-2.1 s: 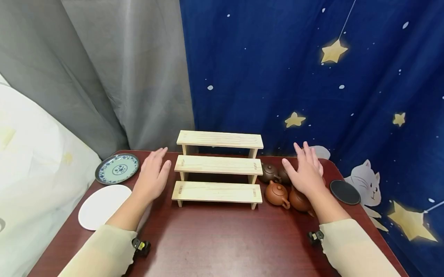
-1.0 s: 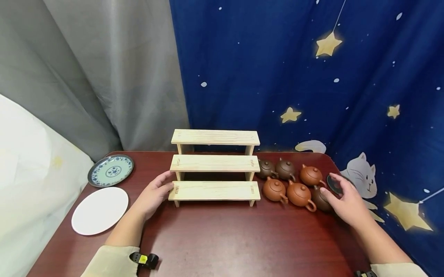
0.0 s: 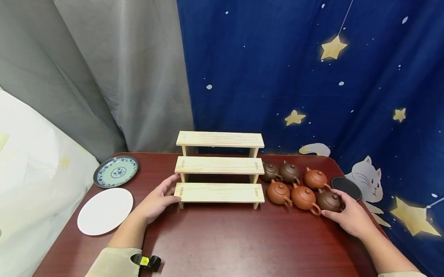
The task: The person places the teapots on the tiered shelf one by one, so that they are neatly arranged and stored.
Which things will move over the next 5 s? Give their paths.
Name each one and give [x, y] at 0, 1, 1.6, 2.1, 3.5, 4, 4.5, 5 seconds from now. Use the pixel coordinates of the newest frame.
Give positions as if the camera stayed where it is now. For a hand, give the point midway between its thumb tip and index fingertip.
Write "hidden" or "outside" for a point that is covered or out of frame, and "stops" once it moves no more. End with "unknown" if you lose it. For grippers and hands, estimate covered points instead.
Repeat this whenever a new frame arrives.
dark brown clay teapot: [329, 202] [293, 174] [246, 153] [221, 135] [212, 132] stops
right hand: [323, 201] [287, 172] [239, 152] [214, 133] [234, 141] [279, 165] [305, 180] [301, 189]

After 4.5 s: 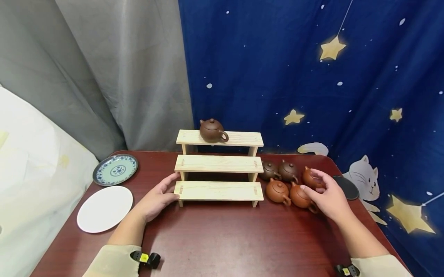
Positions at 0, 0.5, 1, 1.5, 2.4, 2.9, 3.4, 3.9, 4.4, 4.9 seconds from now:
red-orange clay teapot: [300, 197] [300, 197] [301, 195] [305, 186] [269, 149] [247, 131] [242, 130] stops
right hand: [303, 178] [300, 188] [296, 194] [299, 184] [262, 146] [242, 128] [236, 126] [248, 132] [261, 158] [271, 173]

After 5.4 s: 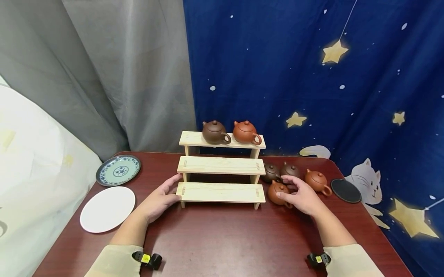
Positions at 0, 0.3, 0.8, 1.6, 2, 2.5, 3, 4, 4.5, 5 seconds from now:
red-orange clay teapot: [277, 193] [278, 193] [280, 189] [232, 171] [214, 162] [209, 160] stops
right hand: [276, 185] [273, 192] [275, 188] [226, 170] [209, 161] [205, 157] [226, 162] [305, 172] [314, 174] [310, 178]

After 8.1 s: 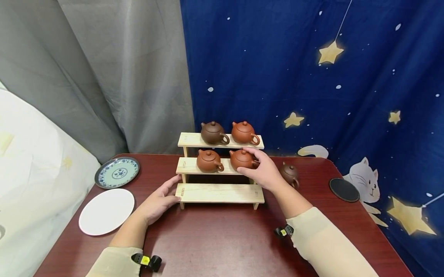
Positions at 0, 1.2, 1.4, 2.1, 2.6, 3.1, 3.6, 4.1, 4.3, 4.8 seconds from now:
dark brown clay teapot: [289, 173] [289, 173] [289, 173] [289, 172] [295, 174] [288, 178] [265, 189] [230, 195] [220, 194] [206, 189]
right hand: [236, 159] [287, 165] [286, 166] [284, 170] [290, 171] [284, 176] [259, 188] [224, 194] [214, 192] [201, 187]

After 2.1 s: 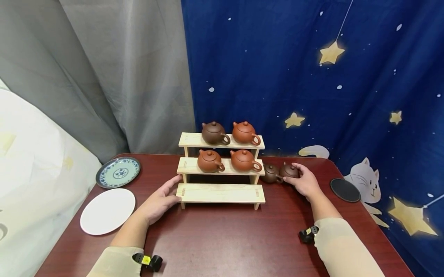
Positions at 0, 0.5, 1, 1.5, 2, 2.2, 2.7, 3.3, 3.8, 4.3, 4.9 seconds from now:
dark brown clay teapot: [290, 172] [296, 174] [288, 179] [266, 189] [231, 195] [220, 194] [207, 189] stops
right hand: [285, 170] [291, 171] [285, 177] [260, 188] [225, 194] [215, 192] [202, 187] [207, 186] [240, 187] [267, 184] [273, 171]

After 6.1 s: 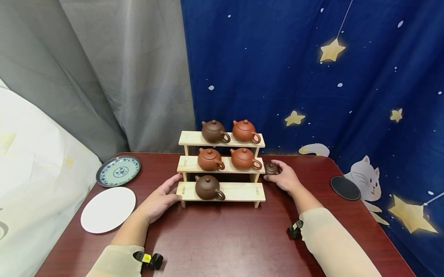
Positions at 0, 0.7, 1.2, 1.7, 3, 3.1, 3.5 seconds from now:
dark brown clay teapot: [271, 169] [279, 173] [280, 179] [262, 187] [242, 187] stops
left hand: [177, 186] [178, 186] [178, 186] [178, 186] [178, 186] [178, 186] [172, 177]
right hand: [264, 169] [274, 171] [275, 176] [257, 186] [242, 185] [246, 185] [266, 174]

